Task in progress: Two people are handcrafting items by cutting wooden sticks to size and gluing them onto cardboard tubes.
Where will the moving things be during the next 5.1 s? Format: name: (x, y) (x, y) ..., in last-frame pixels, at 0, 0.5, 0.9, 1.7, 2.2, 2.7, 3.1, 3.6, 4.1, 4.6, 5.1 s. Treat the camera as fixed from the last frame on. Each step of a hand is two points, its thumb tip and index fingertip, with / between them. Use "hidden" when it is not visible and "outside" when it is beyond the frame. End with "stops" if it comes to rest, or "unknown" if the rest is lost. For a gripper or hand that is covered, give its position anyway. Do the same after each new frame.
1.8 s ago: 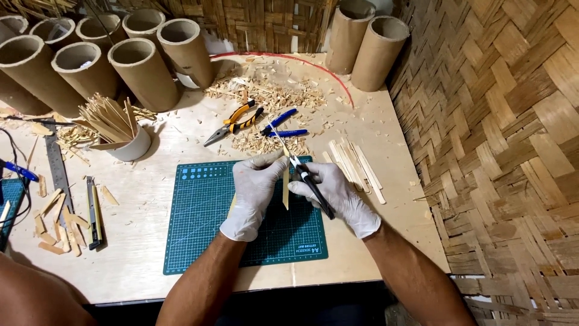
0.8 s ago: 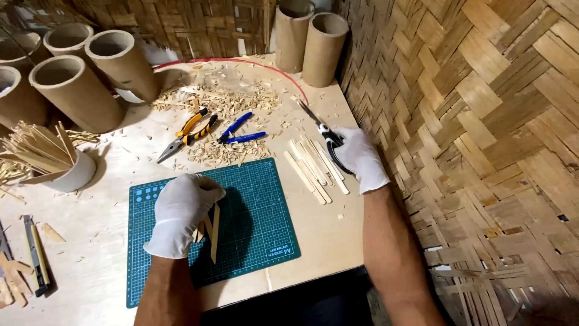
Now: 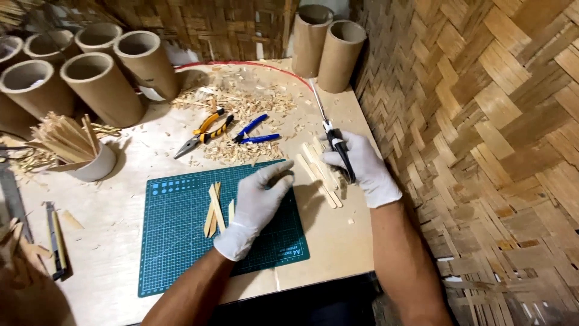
black and white scissors: (332, 136) (290, 149) (264, 167) (264, 167) (264, 166) (268, 165) (269, 166) (266, 167) (271, 151) (318, 128) (293, 145)
flat wooden stick: (324, 159) (281, 181) (238, 162) (245, 167) (246, 170) (256, 177) (255, 177) (255, 178) (251, 168) (284, 147) (275, 169)
left hand: (293, 180)/(294, 163) (285, 166)/(282, 164) (236, 144)/(234, 141) (246, 150)/(243, 143) (248, 151)/(244, 145) (258, 158)/(254, 152) (254, 157)/(251, 151) (255, 158)/(252, 153) (239, 148)/(239, 144) (266, 167)/(262, 162) (278, 174)/(275, 170)
right hand: (322, 160)/(320, 139) (283, 174)/(285, 149) (252, 188)/(256, 171) (257, 187)/(258, 173) (256, 186)/(258, 172) (257, 186)/(259, 172) (260, 186)/(261, 175) (257, 187)/(261, 179) (256, 177)/(258, 158) (294, 144)/(302, 126) (275, 164)/(278, 140)

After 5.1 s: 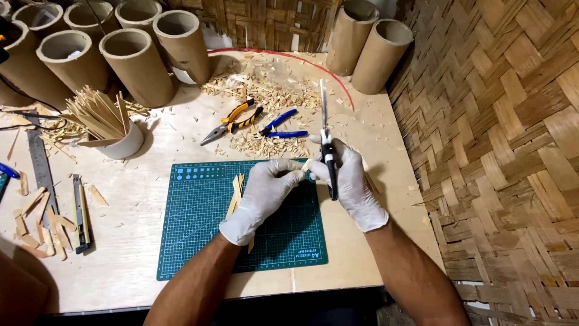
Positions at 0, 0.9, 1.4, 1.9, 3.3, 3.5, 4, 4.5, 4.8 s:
black and white scissors: (327, 145) (296, 166) (297, 165) (298, 165) (296, 166) (313, 153) (375, 140) (368, 143) (353, 132)
flat wooden stick: (305, 168) (270, 165) (273, 164) (279, 173) (281, 180) (274, 173) (248, 212) hidden hidden
left hand: (307, 173)/(304, 168) (279, 147)/(275, 135) (280, 148)/(272, 133) (287, 154)/(280, 144) (289, 157)/(280, 148) (285, 156)/(279, 146) (261, 191)/(249, 181) (297, 172)/(296, 166) (310, 172)/(308, 152)
right hand: (306, 162)/(312, 138) (286, 187)/(287, 169) (287, 188)/(288, 173) (288, 185)/(289, 177) (284, 182)/(295, 182) (296, 166)/(302, 156) (376, 154)/(375, 144) (362, 167)/(369, 152) (342, 156)/(343, 133)

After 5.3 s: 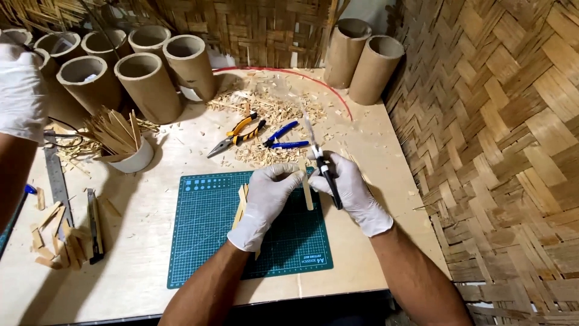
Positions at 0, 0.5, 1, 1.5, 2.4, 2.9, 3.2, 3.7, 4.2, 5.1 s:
black and white scissors: (319, 158) (320, 160) (316, 164) (312, 167) (309, 166) (315, 165) (313, 167) (311, 166) (308, 169) (310, 164)
flat wooden stick: hidden (250, 227) (255, 213) (286, 181) (305, 177) (305, 181) (304, 182) (302, 175) (303, 175) (298, 180)
left hand: (311, 174)/(305, 170) (296, 168)/(290, 166) (260, 209)/(249, 204) (286, 175)/(281, 175) (314, 185)/(310, 173) (304, 178)/(307, 172) (306, 181)/(307, 174) (307, 179)/(308, 169) (311, 184)/(307, 171) (305, 172)/(300, 175)
right hand: (308, 179)/(314, 154) (307, 181)/(310, 156) (305, 183)/(309, 158) (299, 186)/(304, 159) (297, 184)/(303, 152) (301, 182)/(306, 151) (303, 184)/(305, 151) (300, 186)/(307, 145) (303, 190)/(305, 146) (296, 186)/(304, 152)

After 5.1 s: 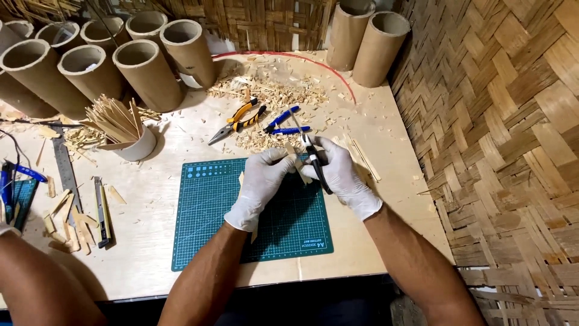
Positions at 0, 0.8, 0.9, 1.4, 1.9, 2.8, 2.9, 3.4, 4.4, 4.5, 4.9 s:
black and white scissors: (309, 148) (324, 136) (319, 143) (303, 153) (305, 149) (297, 161) stops
flat wooden stick: (297, 165) (256, 212) (256, 212) hidden hidden hidden hidden hidden hidden hidden hidden
flat wooden stick: (300, 168) (307, 152) (301, 157) (289, 161) (275, 141) (274, 162) (274, 162) (275, 164) (281, 170) (281, 171) (285, 174)
left hand: (304, 156)/(299, 159) (280, 160)/(270, 157) (290, 149)/(288, 138) (295, 146)/(290, 139) (273, 136)/(277, 128) (282, 143)/(277, 135) (284, 144)/(278, 136) (285, 144)/(274, 135) (290, 151)/(279, 142) (290, 151)/(279, 143) (294, 153)/(283, 145)
right hand: (295, 171)/(303, 136) (313, 158)/(317, 134) (307, 163)/(309, 140) (289, 172)/(295, 155) (297, 168)/(297, 155) (289, 183)/(288, 171) (290, 184)/(289, 172) (291, 184)/(290, 174) (291, 182)/(295, 174) stops

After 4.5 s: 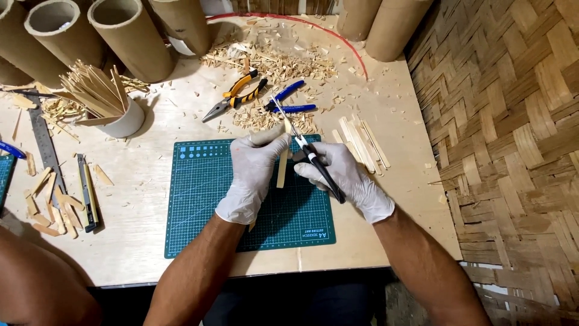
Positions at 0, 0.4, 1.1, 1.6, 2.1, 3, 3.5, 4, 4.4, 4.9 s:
black and white scissors: (304, 146) (304, 146) (306, 138) (335, 119) (370, 101) (303, 145) stops
flat wooden stick: (284, 157) (289, 160) (277, 140) (294, 134) (323, 142) (275, 145) (276, 146) (281, 151) (284, 156) (286, 159)
left hand: (295, 135)/(283, 125) (299, 137)/(286, 127) (276, 120)/(270, 117) (280, 123)/(272, 115) (310, 154)/(306, 146) (288, 128)/(278, 112) (289, 129)/(279, 112) (289, 127)/(276, 114) (293, 133)/(282, 122) (297, 137)/(291, 127)
right hand: (295, 169)/(298, 162) (294, 165)/(299, 160) (291, 164)/(294, 138) (313, 140)/(324, 116) (340, 121)/(352, 99) (294, 167)/(295, 151) (293, 169)/(294, 154) stops

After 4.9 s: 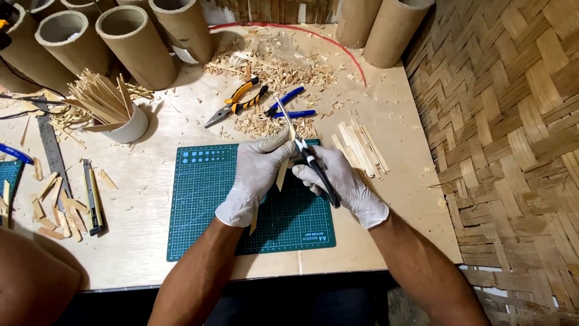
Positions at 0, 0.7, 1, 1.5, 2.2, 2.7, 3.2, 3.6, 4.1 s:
black and white scissors: (303, 149) (304, 150) (302, 149) (369, 104) (373, 122) (369, 110) (319, 132) (305, 148) (302, 148)
flat wooden stick: (285, 162) (284, 164) (284, 164) (281, 140) (280, 193) (268, 199) stops
flat wooden stick: hidden hidden hidden hidden hidden (351, 130) (306, 162) (282, 152) (282, 152)
left hand: (297, 141)/(290, 132) (294, 140)/(288, 133) (294, 141)/(287, 131) (290, 135)/(285, 130) (291, 153)/(282, 151) (310, 150)/(309, 135) (313, 146)/(308, 139) (282, 130)/(281, 124) (284, 130)/(282, 123)
right hand: (290, 169)/(294, 162) (291, 169)/(300, 166) (290, 167)/(301, 168) (355, 122)/(362, 113) (371, 137)/(376, 127) (350, 137)/(355, 112) (308, 158)/(310, 131) (295, 169)/(297, 153) (294, 174)/(294, 158)

